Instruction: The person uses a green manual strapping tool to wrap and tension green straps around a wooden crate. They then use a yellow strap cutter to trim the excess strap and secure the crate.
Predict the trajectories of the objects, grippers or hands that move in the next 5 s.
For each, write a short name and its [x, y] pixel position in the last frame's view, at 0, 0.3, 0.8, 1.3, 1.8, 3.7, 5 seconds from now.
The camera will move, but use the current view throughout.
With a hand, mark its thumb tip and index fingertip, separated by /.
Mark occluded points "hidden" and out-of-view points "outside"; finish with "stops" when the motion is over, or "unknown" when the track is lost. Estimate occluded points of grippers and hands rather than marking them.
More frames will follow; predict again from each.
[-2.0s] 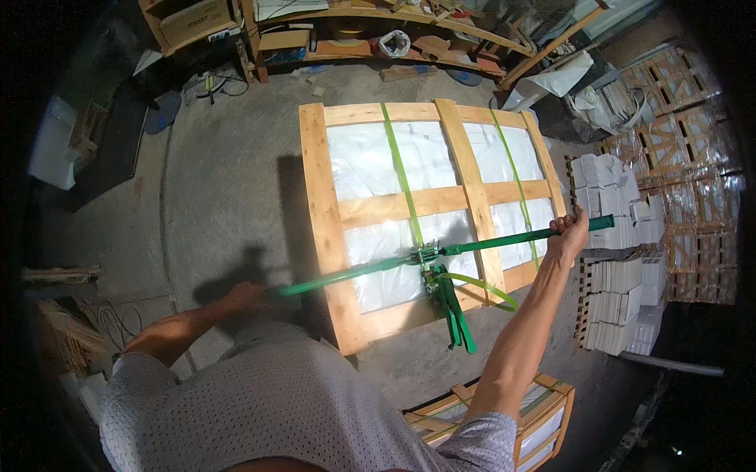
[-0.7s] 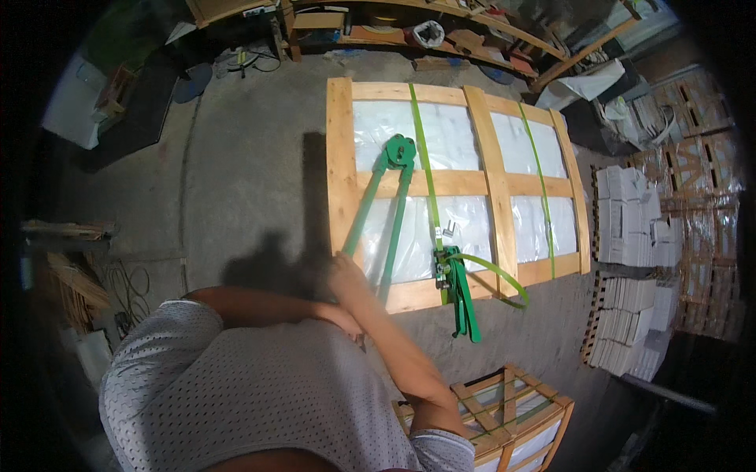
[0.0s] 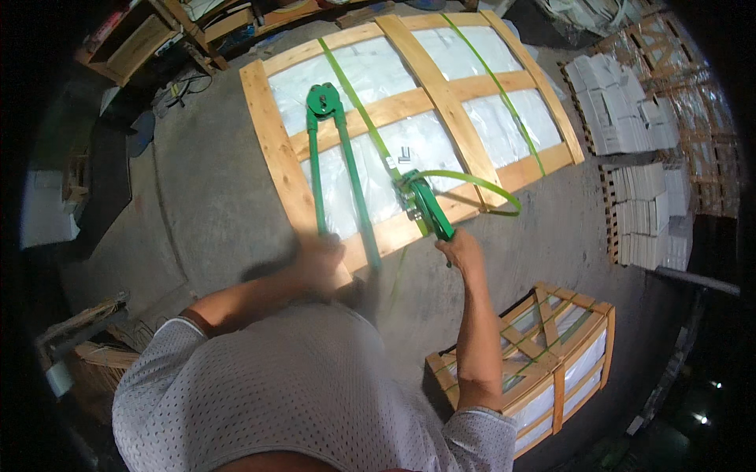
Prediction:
green strap tensioner: [423, 201] [421, 201] [424, 203] [423, 201] [421, 201] [464, 297] [449, 281]
short green strap offcut: [482, 183] [482, 183] [482, 183] [482, 183] [482, 183] [524, 349] [527, 297]
left hand: [347, 260]/[339, 252] [344, 257]/[330, 250] [353, 263]/[352, 255] [349, 246]/[342, 225] [346, 249]/[340, 228] [422, 322]/[417, 310] [425, 315]/[419, 307]
right hand: [440, 245]/[452, 244] [434, 240]/[443, 241] [435, 242]/[448, 246] [436, 240]/[450, 241] [442, 239]/[448, 242] [471, 351]/[468, 349] [454, 324]/[456, 329]

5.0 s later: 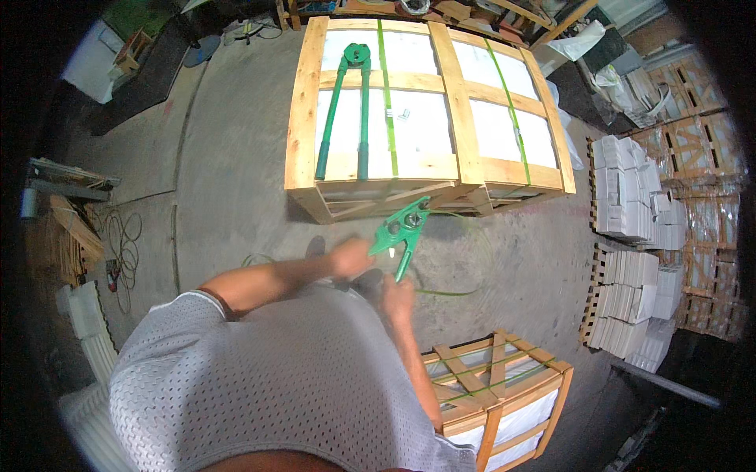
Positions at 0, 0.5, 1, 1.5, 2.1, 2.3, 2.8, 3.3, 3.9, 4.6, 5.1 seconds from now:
green strap tensioner: [404, 229] [403, 238] [397, 248] [414, 245] [461, 154] [469, 155] stops
short green strap offcut: [478, 262] [482, 267] [460, 301] [426, 239] hidden hidden hidden hidden hidden hidden hidden
long green plastic strap: [255, 258] [255, 258] [255, 258] [255, 258] [255, 258] [255, 258] [255, 258] [255, 258] [243, 198] [406, 219] [444, 272]
left hand: [368, 260]/[366, 255] [357, 258]/[357, 250] [360, 269]/[361, 261] [376, 268]/[372, 266] [458, 176]/[450, 187] [465, 170]/[448, 177] [266, 277]/[261, 274] [264, 361]/[262, 367] [264, 235]/[262, 236] [369, 250]/[374, 246] [434, 232]/[431, 251]
right hand: [393, 276]/[395, 287] [448, 270]/[455, 266] [394, 281]/[402, 283] [413, 262]/[410, 266] [385, 377]/[384, 380] [384, 364]/[380, 366] [429, 282]/[424, 284] [431, 284]/[427, 287] [423, 275]/[416, 277] [410, 224]/[382, 233] [398, 273]/[381, 273]

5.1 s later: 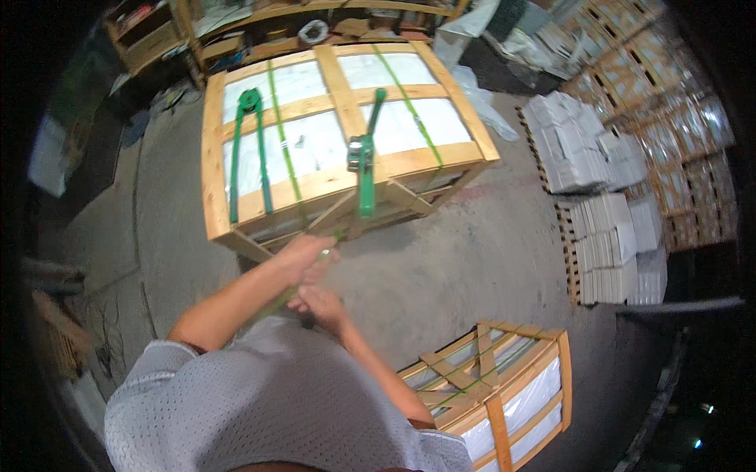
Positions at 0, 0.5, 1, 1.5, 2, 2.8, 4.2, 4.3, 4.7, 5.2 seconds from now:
long green plastic strap: [310, 269] [334, 264] [359, 259] [444, 272] [467, 245] [506, 204] [522, 214] [516, 213] [534, 198] [517, 210]
left hand: [332, 239]/[336, 258] [338, 274]/[329, 290] [365, 258]/[360, 268] [462, 275]/[450, 286] [482, 250]/[480, 257] [505, 215]/[497, 221] [533, 233]/[526, 231] [516, 248]/[508, 248] [522, 244]/[513, 248] [516, 238]/[507, 241]
right hand: [310, 288]/[298, 292] [334, 274]/[335, 269] [372, 262]/[380, 254] [464, 260]/[455, 270] [499, 232]/[482, 237] [532, 176]/[522, 184] [536, 195]/[532, 201] [546, 164]/[545, 173] [562, 147]/[555, 151] [540, 167]/[542, 174]

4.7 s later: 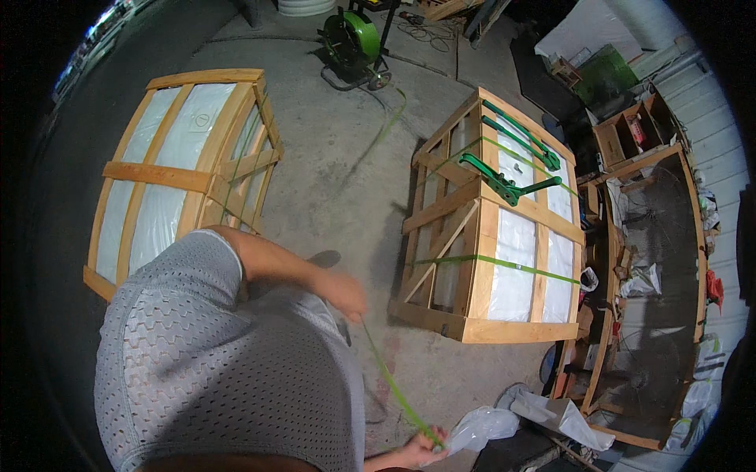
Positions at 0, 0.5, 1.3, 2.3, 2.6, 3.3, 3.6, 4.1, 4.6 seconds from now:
long green plastic strap: [393, 385] [392, 346] [399, 322] [398, 352] [376, 365] [395, 299] [395, 321] [404, 299] [394, 249]
left hand: [353, 321]/[351, 310] [370, 306]/[373, 293] [390, 317]/[392, 304] [404, 414]/[403, 404] [364, 289]/[360, 274] [387, 329]/[389, 321] [380, 292]/[377, 280] [413, 402]/[411, 392] [395, 314]/[395, 302]
right hand: [451, 448]/[448, 436] [439, 397]/[430, 396] [443, 388]/[424, 396] [434, 462]/[421, 466] outside [446, 457]/[431, 464] outside [428, 407]/[427, 407] [400, 404]/[400, 407]

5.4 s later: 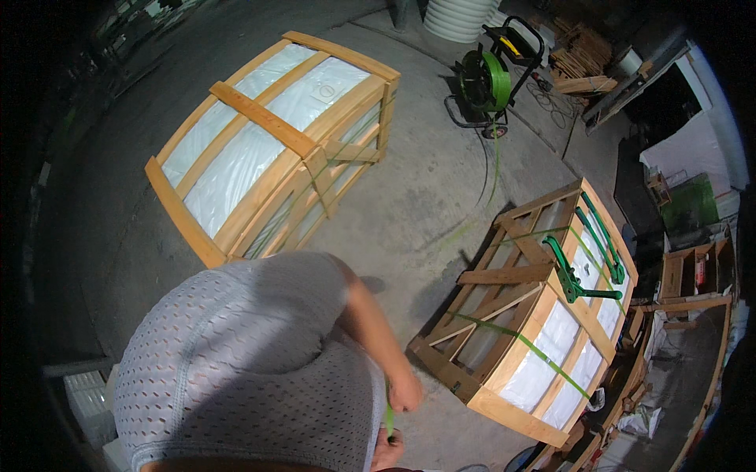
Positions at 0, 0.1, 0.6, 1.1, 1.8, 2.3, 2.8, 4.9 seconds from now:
long green plastic strap: [390, 418] [410, 414] [463, 309] [502, 295] [580, 453] [517, 448] [533, 358] [650, 221]
left hand: [393, 413]/[412, 412] [401, 404]/[407, 398] [429, 240]/[434, 237] [517, 154]/[510, 146] [569, 343]/[555, 337] [538, 366]/[533, 359] [506, 322]/[499, 315] [653, 182]/[646, 176]
right hand: [386, 429]/[384, 434] [405, 432]/[397, 440] outside outside outside [457, 422]/[452, 423] [421, 377]/[417, 380] [463, 244]/[458, 247]

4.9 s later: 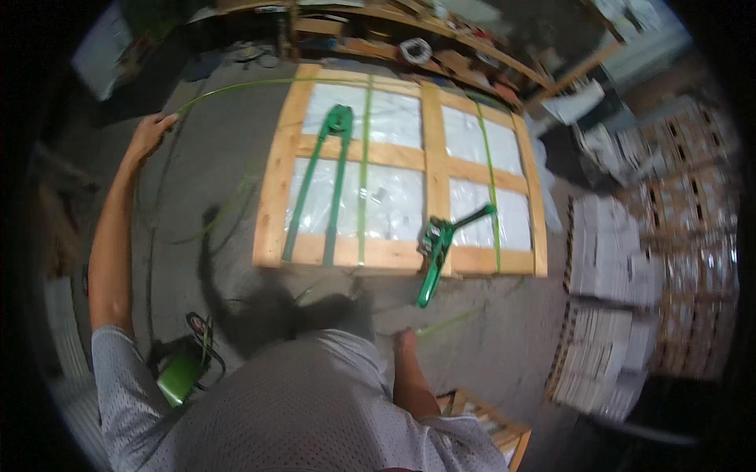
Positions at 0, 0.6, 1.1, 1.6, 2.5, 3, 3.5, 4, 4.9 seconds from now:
long green plastic strap: [242, 86] [252, 83] [281, 46] [276, 81] [287, 148] [277, 215] [297, 237] [297, 290] [332, 300]
left hand: [174, 112]/[166, 131] [185, 111]/[176, 125] [217, 63]/[210, 75] [244, 92]/[242, 100] [264, 180]/[265, 182] [264, 262]/[259, 251] [286, 291]/[286, 290] [298, 316]/[291, 311] [366, 316]/[360, 318]
right hand: [397, 330]/[401, 331] [385, 325]/[384, 328] [402, 340]/[408, 334] [413, 333]/[412, 339] [412, 324]/[413, 326] [419, 350]/[421, 349] [432, 350]/[433, 349] [424, 352]/[422, 355] [497, 363]/[490, 367]

